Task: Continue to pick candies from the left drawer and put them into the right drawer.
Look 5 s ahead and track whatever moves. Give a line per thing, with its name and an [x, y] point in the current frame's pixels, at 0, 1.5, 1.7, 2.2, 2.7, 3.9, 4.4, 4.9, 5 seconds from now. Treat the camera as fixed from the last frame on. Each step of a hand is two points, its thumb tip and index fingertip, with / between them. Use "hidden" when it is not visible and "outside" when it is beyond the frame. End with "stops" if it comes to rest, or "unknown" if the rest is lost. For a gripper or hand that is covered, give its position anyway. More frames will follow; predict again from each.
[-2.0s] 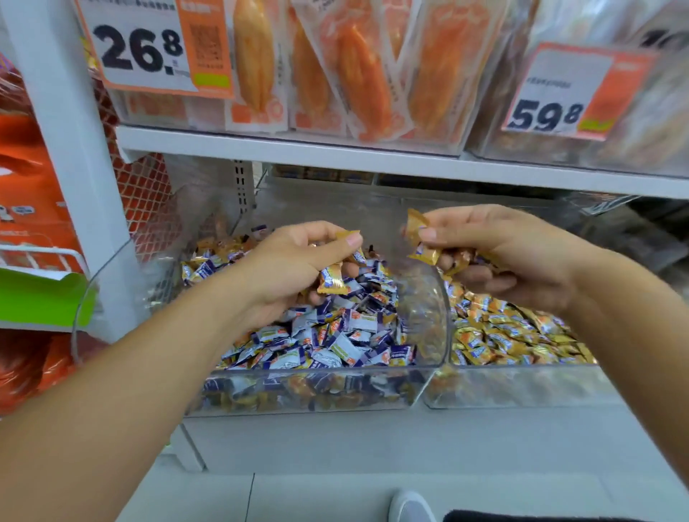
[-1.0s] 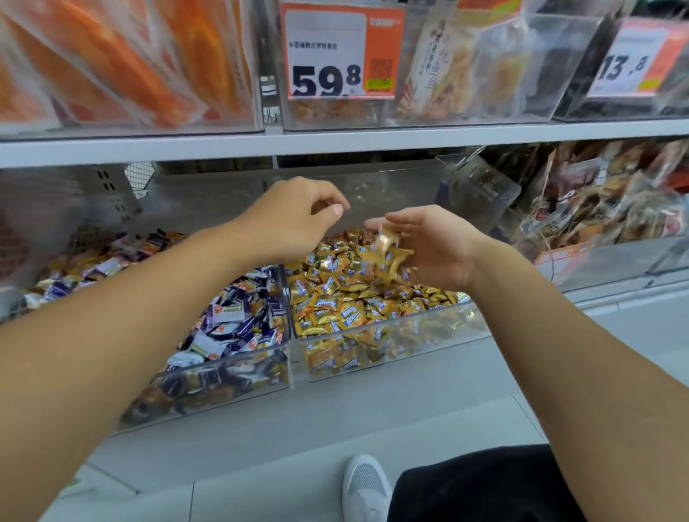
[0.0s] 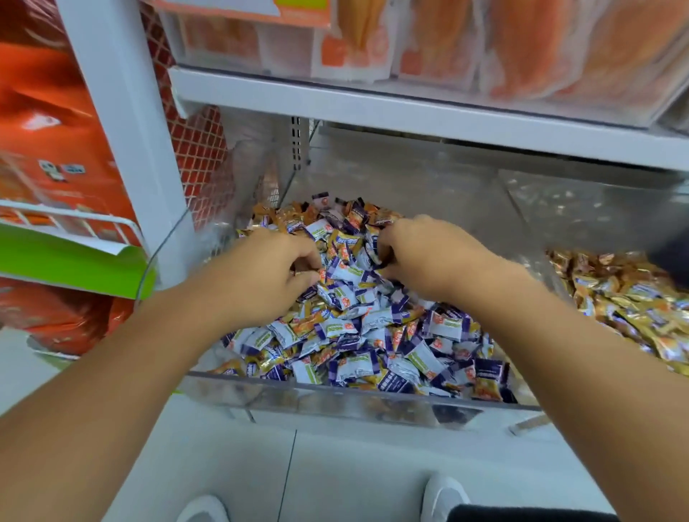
small bunch of gold-wrapped candies: hidden hidden [298, 260] [276, 256] hidden hidden hidden hidden hidden
left hand: [317, 276]/[319, 269] [302, 234]/[318, 232] [305, 223]/[316, 234] [268, 226]/[284, 223] [309, 289]/[293, 291] [293, 275]/[277, 269] [273, 252]/[263, 247] [243, 287]/[245, 281] [245, 290]/[244, 285]
right hand: [389, 266]/[388, 258] [352, 264]/[351, 242] [355, 271]/[347, 250] [337, 248]/[330, 233] [308, 232]/[323, 258] [294, 323]/[330, 299] [283, 327]/[326, 298] [286, 321]/[300, 307] [283, 312]/[307, 304]

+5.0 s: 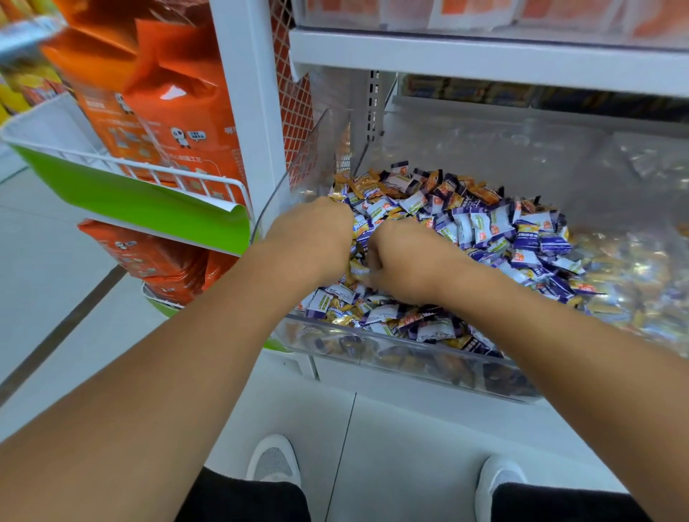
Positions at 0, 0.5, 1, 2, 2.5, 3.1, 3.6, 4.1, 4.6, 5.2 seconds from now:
small bunch of gold-wrapped candies: hidden [379, 197] outside hidden hidden hidden hidden hidden hidden hidden
handful of gold-wrapped candies: hidden [453, 195] outside hidden hidden hidden hidden hidden hidden hidden
left hand: [328, 252]/[330, 247] [389, 188]/[387, 190] outside [685, 225]/outside [330, 308]/[338, 268] [372, 255]/[371, 246] [389, 266]/[370, 286] [418, 288]/[394, 289] [401, 326]/[398, 299] [388, 282]/[372, 271]
right hand: [363, 276]/[388, 269] [444, 184]/[443, 184] outside outside [415, 315]/[385, 258] [415, 254]/[400, 230] [404, 303]/[422, 335] [448, 262]/[502, 340] [423, 231]/[406, 267] [435, 277]/[480, 324]

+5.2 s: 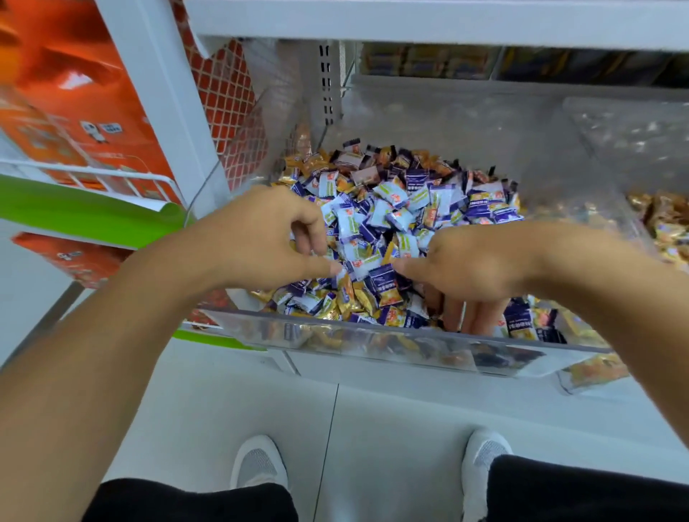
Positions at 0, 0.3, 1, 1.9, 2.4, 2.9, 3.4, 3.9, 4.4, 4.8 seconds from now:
scoop of purple and gold candies: hidden [358, 284] [353, 199] hidden hidden hidden hidden hidden hidden hidden
small bunch of gold-wrapped candies: hidden hidden hidden [321, 245] [335, 230] [303, 194] [307, 182] [311, 169] [295, 204] hidden
handful of gold-wrapped candies: hidden hidden hidden hidden [425, 181] [425, 182] [426, 184] [418, 184] [409, 184] [394, 196]
left hand: [340, 273]/[323, 262] [343, 299]/[315, 297] [295, 186]/[301, 181] [338, 284]/[349, 251] [355, 244]/[338, 254] [316, 200]/[329, 199] [323, 204]/[300, 194] [307, 155]/[309, 180] [310, 221]/[302, 227] [278, 298]/[260, 286]
right hand: [388, 263]/[439, 309] [342, 232]/[348, 277] [395, 172]/[384, 173] [376, 262]/[382, 243] [413, 173]/[413, 167] [401, 293]/[429, 276] [412, 160]/[415, 176] [420, 175]/[425, 181] [394, 142]/[408, 159] [330, 221]/[332, 225]

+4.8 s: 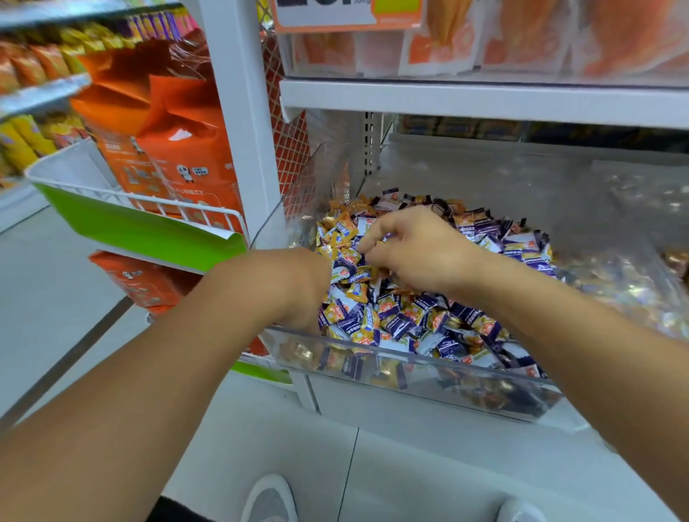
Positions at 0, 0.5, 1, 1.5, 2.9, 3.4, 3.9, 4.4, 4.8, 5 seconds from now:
handful of gold-wrapped candies: [432, 238] [414, 250] [397, 262] [629, 227] hidden hidden hidden hidden hidden hidden
scoop of purple and gold candies: hidden hidden hidden hidden hidden [409, 324] [412, 317] [373, 253] [386, 261] hidden
left hand: [316, 326]/[302, 313] [302, 310]/[299, 310] [353, 295]/[342, 284] [530, 214]/[527, 209] [600, 233]/[620, 246] [360, 310]/[333, 305] [394, 281]/[388, 314] [347, 227]/[364, 236] [349, 249]/[353, 226] [342, 304]/[354, 247]
right hand: [371, 257]/[372, 261] [358, 293]/[362, 294] [386, 253]/[395, 273] [614, 210]/[588, 235] outside [449, 307]/[464, 320] [410, 260]/[403, 299] [430, 201]/[388, 230] [469, 251]/[448, 242] [434, 304]/[431, 292]

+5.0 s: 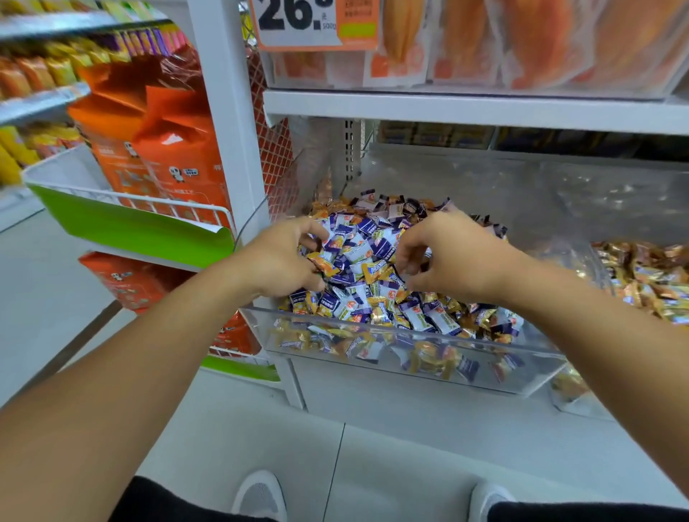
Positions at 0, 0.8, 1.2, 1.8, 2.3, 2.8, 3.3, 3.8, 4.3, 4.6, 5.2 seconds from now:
small bunch of gold-wrapped candies: hidden hidden hidden [315, 269] [322, 265] [330, 261] [337, 257] [353, 246] [361, 238] [366, 233] [333, 267]
handful of gold and purple candies: hidden hidden hidden hidden [431, 270] [445, 252] [458, 235] [463, 240] [468, 245] [473, 248] [416, 285]
left hand: [323, 291]/[333, 240] [311, 257]/[327, 272] [304, 307]/[288, 304] [331, 278]/[317, 289] [329, 331]/[315, 289] [340, 287]/[325, 276] [361, 223]/[346, 253] [383, 266]/[373, 256] [392, 266]/[393, 265] [380, 236]/[375, 241] [350, 293]/[346, 291]
right hand: [405, 288]/[402, 276] [397, 266]/[417, 280] [380, 235]/[398, 237] [388, 284]/[399, 286] [389, 263]/[392, 265] [388, 319]/[404, 307] [434, 192]/[413, 216] [393, 232]/[405, 240] [433, 219]/[439, 221] [432, 207]/[439, 210] [385, 353]/[360, 340]

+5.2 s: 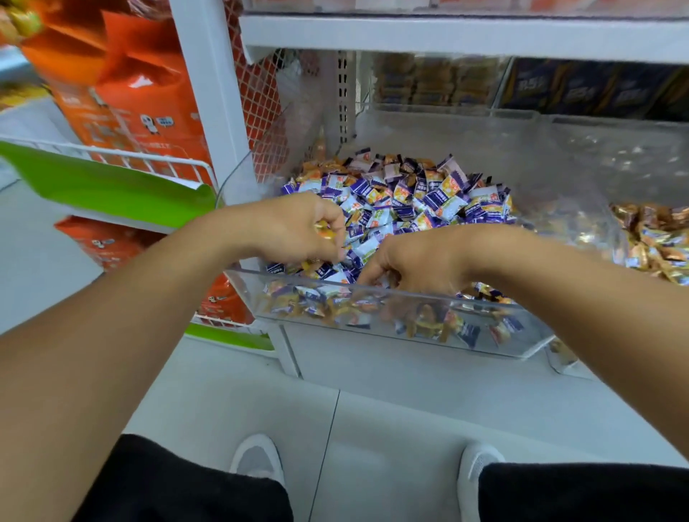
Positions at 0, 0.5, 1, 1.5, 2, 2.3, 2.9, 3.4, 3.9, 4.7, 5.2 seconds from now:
small bunch of gold-wrapped candies: [324, 228] [343, 266] [391, 194] outside outside outside hidden hidden hidden hidden hidden
handful of gold and purple candies: [413, 246] [368, 276] [534, 192] outside outside outside hidden hidden hidden hidden hidden
left hand: [342, 256]/[338, 253] [355, 320]/[335, 294] [406, 177]/[402, 190] outside outside outside outside [436, 204]/[434, 209] [388, 299]/[370, 302] [414, 275]/[420, 231] [426, 293]/[385, 279]
right hand: [378, 317]/[353, 305] [366, 293]/[389, 290] [491, 164]/[502, 186] outside outside outside outside [564, 165]/[511, 158] [484, 251]/[430, 261] [458, 218]/[454, 227] [490, 283]/[495, 270]

